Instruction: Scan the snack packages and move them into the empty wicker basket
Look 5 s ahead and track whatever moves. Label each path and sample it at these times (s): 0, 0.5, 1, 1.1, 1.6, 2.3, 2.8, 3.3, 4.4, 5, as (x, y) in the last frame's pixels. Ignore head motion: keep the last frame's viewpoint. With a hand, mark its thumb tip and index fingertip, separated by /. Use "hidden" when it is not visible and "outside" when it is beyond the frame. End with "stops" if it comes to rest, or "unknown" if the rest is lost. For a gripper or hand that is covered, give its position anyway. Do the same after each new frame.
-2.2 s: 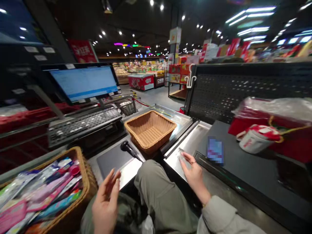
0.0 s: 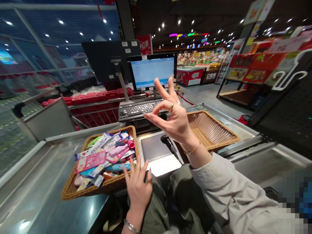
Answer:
black handheld barcode scanner: (167, 142) (164, 140) (161, 138) (158, 136) (155, 134) (154, 143) (152, 140) (153, 139) (157, 136) (157, 136)
blue and red snack pack: (121, 143) (121, 143) (121, 143) (121, 143) (121, 143) (121, 143) (123, 143) (124, 143) (139, 129) (146, 125)
left hand: (148, 172)/(148, 161) (148, 171)/(148, 161) (147, 171)/(149, 161) (148, 171)/(149, 161) (146, 151)/(142, 136) (149, 146)/(156, 135) (128, 144)/(120, 134) (126, 144)/(124, 141) (133, 134)/(135, 128) (141, 130)/(142, 124)
right hand: (149, 115)/(150, 113) (164, 142)/(167, 139) (162, 142)/(165, 139) (160, 140)/(163, 138) (157, 140)/(157, 136) (157, 146)/(155, 140) (158, 145)/(155, 139) (158, 145)/(156, 141) (161, 143)/(159, 137) (160, 142)/(159, 137)

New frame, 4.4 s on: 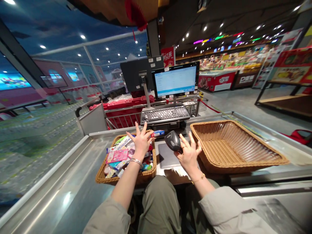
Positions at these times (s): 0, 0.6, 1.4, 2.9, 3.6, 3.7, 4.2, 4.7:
black handheld barcode scanner: (174, 142) (174, 142) (174, 142) (179, 139) (207, 133) (213, 132) (232, 132) (224, 131)
blue and red snack pack: (157, 133) (165, 130) (166, 130) (169, 127) (186, 123) (190, 124) (210, 133) (206, 147)
left hand: (152, 137)/(154, 132) (160, 134)/(161, 128) (160, 134)/(162, 128) (163, 132)/(164, 126) (181, 127)/(183, 122) (185, 127)/(187, 122) (203, 131)/(208, 125) (193, 132)/(193, 122)
right hand: (178, 149)/(177, 143) (177, 148)/(177, 143) (178, 149)/(177, 144) (184, 147)/(183, 141) (207, 138)/(209, 138) (212, 138)/(214, 136) (229, 138)/(232, 137) (220, 137)/(224, 135)

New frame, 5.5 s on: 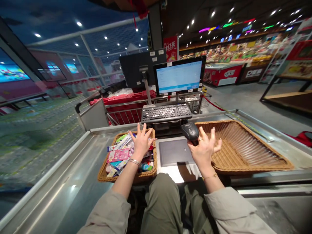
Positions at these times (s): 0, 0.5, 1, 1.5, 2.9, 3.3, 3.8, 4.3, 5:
black handheld barcode scanner: (191, 133) (181, 134) (181, 135) (179, 136) (174, 142) (174, 142) (174, 142) (174, 142) (185, 139)
light pink candy box: (138, 147) (138, 147) (140, 148) (146, 137) (160, 131) (160, 131) (160, 132) (160, 131) (168, 130)
left hand: (154, 137)/(152, 129) (139, 148)/(136, 141) (138, 150)/(137, 149) (141, 141)/(142, 135) (156, 134)/(157, 128) (156, 134)/(157, 128) (157, 134)/(158, 127) (157, 133)/(158, 127) (164, 132)/(166, 125)
right hand: (189, 139)/(192, 136) (181, 140)/(183, 138) (182, 142)/(183, 140) (181, 144)/(182, 142) (179, 149)/(177, 145) (179, 149)/(178, 145) (179, 149)/(178, 145) (179, 148)/(177, 145) (189, 146)/(189, 144)

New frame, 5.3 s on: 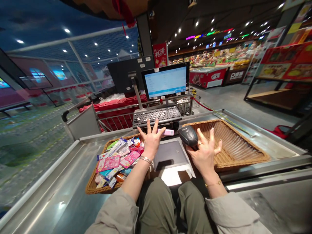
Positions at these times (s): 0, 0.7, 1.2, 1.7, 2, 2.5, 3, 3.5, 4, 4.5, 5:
black handheld barcode scanner: (189, 136) (219, 132) (224, 132) (204, 129) (186, 128) (170, 133) (169, 135) (169, 135) (168, 136) (164, 139) (162, 141)
light pink candy box: (168, 133) (196, 137) (199, 146) stops
slim pink snack pouch: (136, 149) (136, 149) (136, 149) (136, 149) (136, 149) (136, 149) (136, 149) (135, 148) (136, 140) (149, 132) (153, 130)
left hand: (164, 135)/(166, 128) (191, 136)/(196, 131) (196, 138)/(202, 131) (178, 140)/(178, 127) (159, 140)/(158, 129) (139, 146)/(136, 137) (144, 150)/(139, 146) (134, 152)/(133, 152) (133, 145)/(133, 143) (146, 137)/(145, 134) (150, 136)/(149, 132)
right hand: (189, 144)/(190, 141) (216, 138)/(219, 137) (221, 138)/(223, 137) (202, 135)/(204, 135) (186, 135)/(188, 135) (169, 139)/(172, 139) (168, 141)/(171, 141) (169, 141)/(171, 141) (168, 142)/(170, 142) (166, 145)/(168, 145) (165, 147)/(166, 146)

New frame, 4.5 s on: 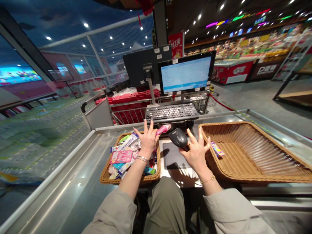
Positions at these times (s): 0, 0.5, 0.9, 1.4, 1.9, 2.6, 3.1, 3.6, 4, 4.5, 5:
black handheld barcode scanner: (179, 138) (177, 140) (176, 140) (176, 140) (184, 138) (221, 132) (251, 135) (264, 138) (244, 135) (216, 131) (195, 131)
slim pink snack pouch: (163, 129) (167, 128) (168, 128) (169, 128) (172, 127) (194, 127) (217, 134) (220, 151) stops
left hand: (159, 134)/(158, 130) (163, 134)/(162, 129) (163, 133)/(163, 129) (164, 133)/(163, 129) (167, 132)/(166, 127) (186, 132)/(186, 126) (206, 137)/(208, 132) (215, 142)/(217, 133) (199, 143)/(197, 130) (170, 140)/(167, 127) (149, 144)/(144, 133)
right hand: (181, 146)/(183, 145) (180, 147)/(180, 147) (179, 147)/(180, 147) (180, 147)/(181, 147) (185, 145)/(187, 144) (216, 141)/(221, 135) (243, 143)/(257, 134) (255, 146)/(271, 137) (236, 142)/(247, 135) (212, 138)/(217, 132) (193, 139)/(195, 137)

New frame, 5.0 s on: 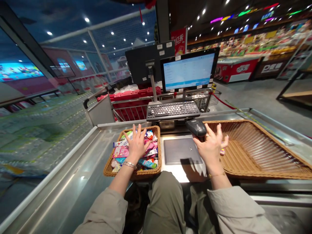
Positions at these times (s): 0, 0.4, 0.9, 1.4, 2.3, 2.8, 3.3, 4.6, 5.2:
black handheld barcode scanner: (196, 128) (193, 128) (193, 129) (193, 131) (187, 135) (188, 135) (188, 135) (212, 131) (253, 136)
flat bright pink snack packet: (147, 146) (147, 146) (147, 147) (152, 137) (170, 129) (171, 128) (171, 128) (187, 126) (214, 133)
left hand: (150, 140)/(146, 130) (147, 150)/(141, 145) (147, 152)/(140, 148) (150, 142)/(145, 134) (166, 136)/(162, 125) (166, 136)/(164, 125) (167, 135)/(164, 124) (179, 134)/(177, 121) (202, 138)/(203, 125)
right hand: (194, 135)/(196, 133) (191, 136)/(193, 135) (192, 137)/(194, 136) (191, 138)/(193, 137) (188, 141)/(191, 143) (188, 142)/(190, 141) (189, 142)/(189, 140) (209, 139)/(211, 138) (245, 143)/(260, 134)

